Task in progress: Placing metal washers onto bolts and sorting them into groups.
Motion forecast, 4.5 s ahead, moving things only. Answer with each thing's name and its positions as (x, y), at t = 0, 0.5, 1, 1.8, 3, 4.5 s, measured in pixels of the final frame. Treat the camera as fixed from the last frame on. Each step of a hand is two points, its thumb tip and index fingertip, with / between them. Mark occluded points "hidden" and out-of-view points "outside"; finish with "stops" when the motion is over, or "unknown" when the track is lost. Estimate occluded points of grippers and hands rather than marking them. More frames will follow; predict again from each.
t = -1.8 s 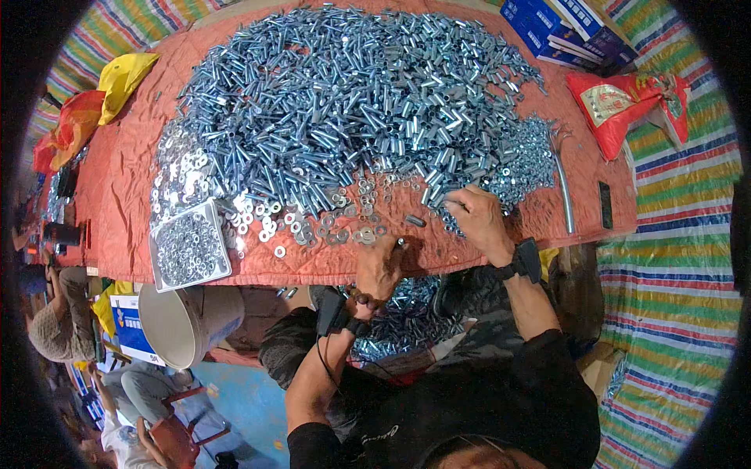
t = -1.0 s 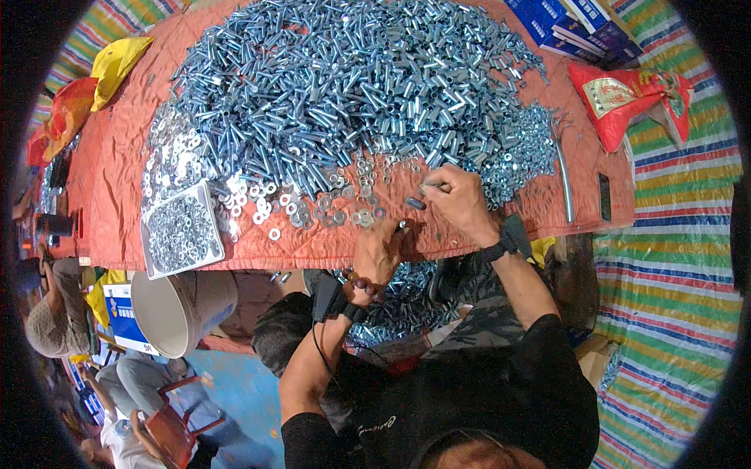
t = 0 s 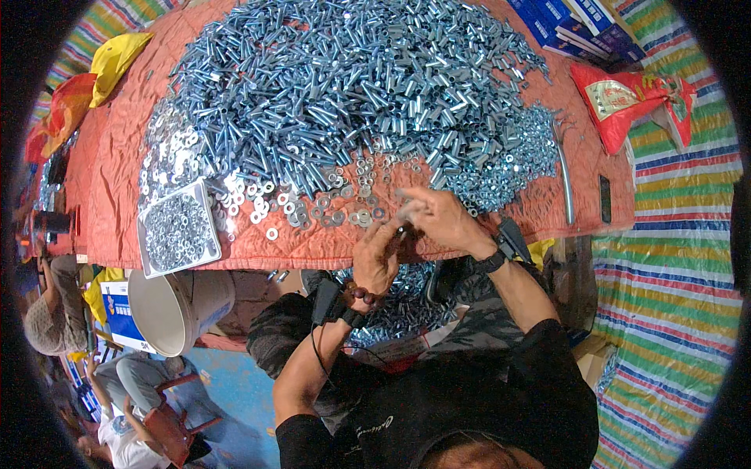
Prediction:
left hand: (394, 243)/(403, 217) (393, 247)/(404, 227) (392, 252)/(406, 226) (397, 243)/(403, 224) (401, 236)/(400, 228) (398, 237)/(396, 231)
right hand: (411, 217)/(401, 188) (392, 185)/(394, 177) (381, 205)/(379, 193) (406, 229)/(407, 229) (439, 218)/(440, 211) (439, 227)/(417, 216)

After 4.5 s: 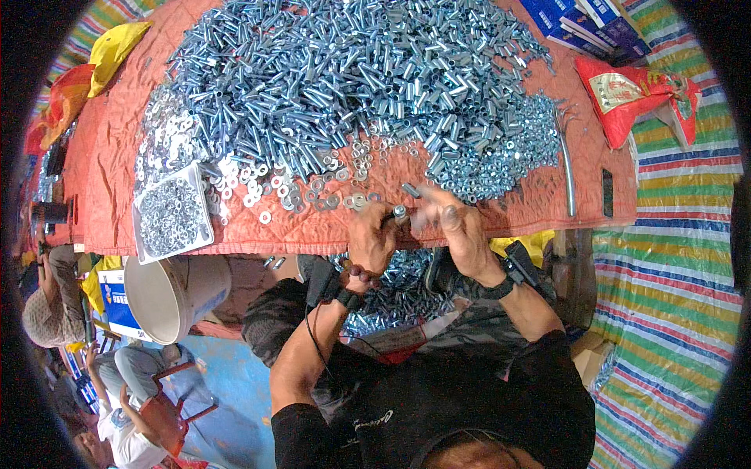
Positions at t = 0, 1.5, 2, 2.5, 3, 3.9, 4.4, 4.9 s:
silver bolt: (399, 212) (350, 212) hidden hidden hidden (396, 217) stops
left hand: (394, 222)/(392, 216) (358, 212)/(364, 201) (397, 247)/(406, 231) (401, 245)/(407, 232) (397, 246)/(404, 232) (394, 224)/(397, 207) stops
right hand: (435, 211)/(414, 201) (366, 219)/(365, 215) (369, 211)/(375, 197) (372, 198)/(371, 191) (337, 207)/(324, 191) (425, 159)/(428, 152) (422, 164)/(425, 160) (416, 145)/(426, 135)

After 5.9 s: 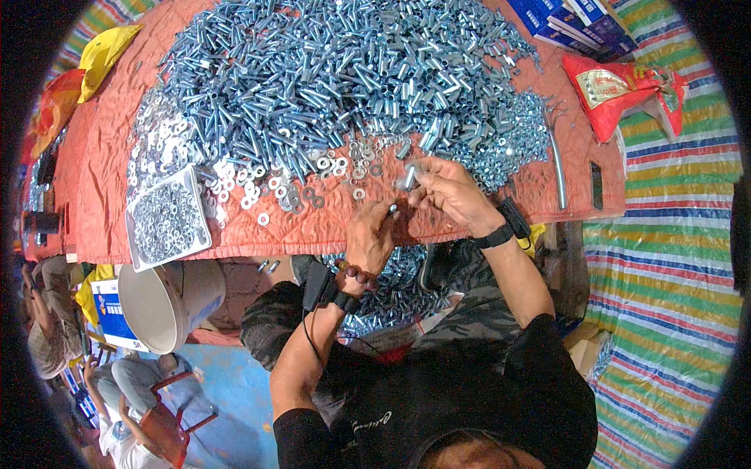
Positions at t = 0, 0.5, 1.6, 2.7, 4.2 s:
right hand: (420, 172)/(407, 173) (427, 175)/(421, 173) (410, 199)/(412, 188) (394, 222)/(388, 183) (415, 168)/(415, 157)

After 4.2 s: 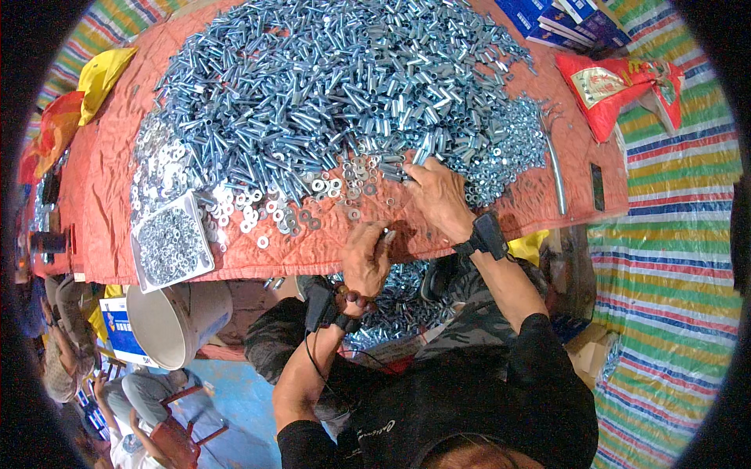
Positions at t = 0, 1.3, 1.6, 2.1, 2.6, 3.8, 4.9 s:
right hand: (411, 183)/(410, 172) (404, 200)/(404, 197) (400, 204)/(402, 199) (400, 214)/(394, 210) (409, 197)/(407, 193) (404, 243)/(401, 230) (403, 242)/(396, 229)

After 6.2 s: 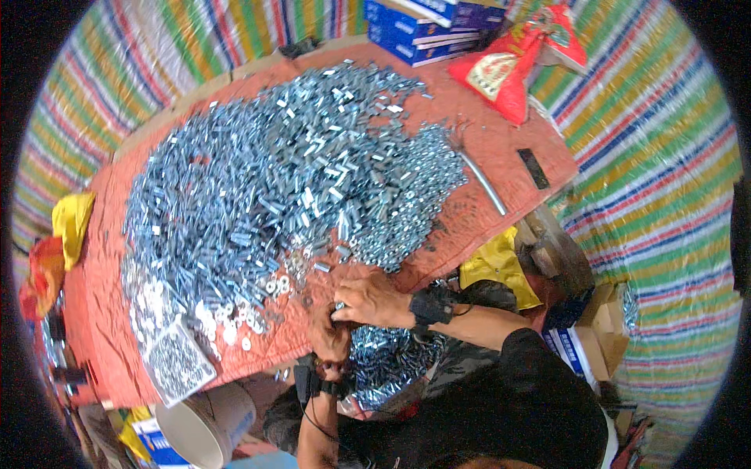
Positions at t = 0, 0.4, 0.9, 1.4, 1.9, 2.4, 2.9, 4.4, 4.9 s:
silver bolt: (339, 307) (330, 307) (363, 285) (366, 276) (367, 270) (358, 276) (342, 296) (355, 293) (379, 301)
left hand: (343, 315)/(338, 305) (337, 320)/(332, 301) (362, 299)/(353, 288) (367, 292)/(356, 271) (366, 280)/(350, 259) (366, 280)/(350, 276) (355, 295)/(335, 272) (352, 302)/(347, 298) (368, 320)/(370, 306)
right hand: (336, 317)/(342, 300) (371, 252)/(367, 249) (507, 132)/(507, 127) (491, 125)/(490, 128) (482, 119)/(482, 120) (471, 118)/(471, 118) (442, 169)/(435, 163) (366, 262)/(370, 266) (326, 272)/(324, 267)

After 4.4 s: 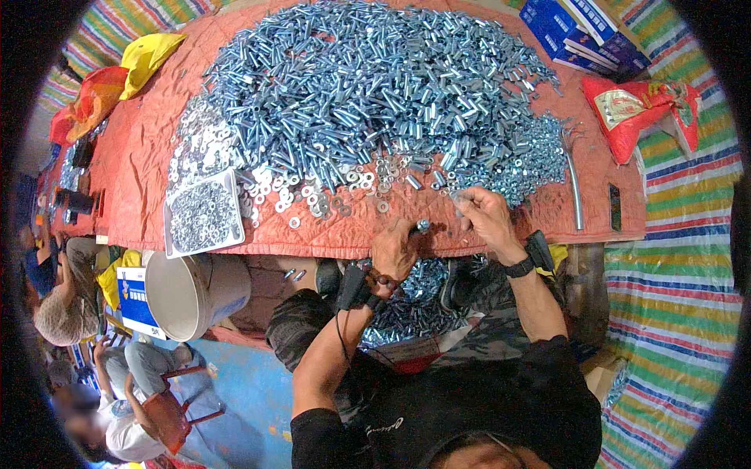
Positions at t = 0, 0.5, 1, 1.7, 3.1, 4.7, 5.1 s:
silver bolt: (422, 226) (440, 245) hidden hidden hidden hidden hidden
left hand: (415, 234)/(413, 227) (420, 258)/(429, 246) (383, 259)/(383, 237) (407, 236)/(402, 228) (401, 238)/(402, 209) (408, 233)/(406, 224) (407, 232)/(405, 224)
right hand: (452, 201)/(451, 208) (409, 192)/(407, 187) (355, 177)/(360, 165) (450, 189)/(451, 185) (410, 231)/(400, 199) (414, 216)/(416, 215) (412, 217)/(416, 217)

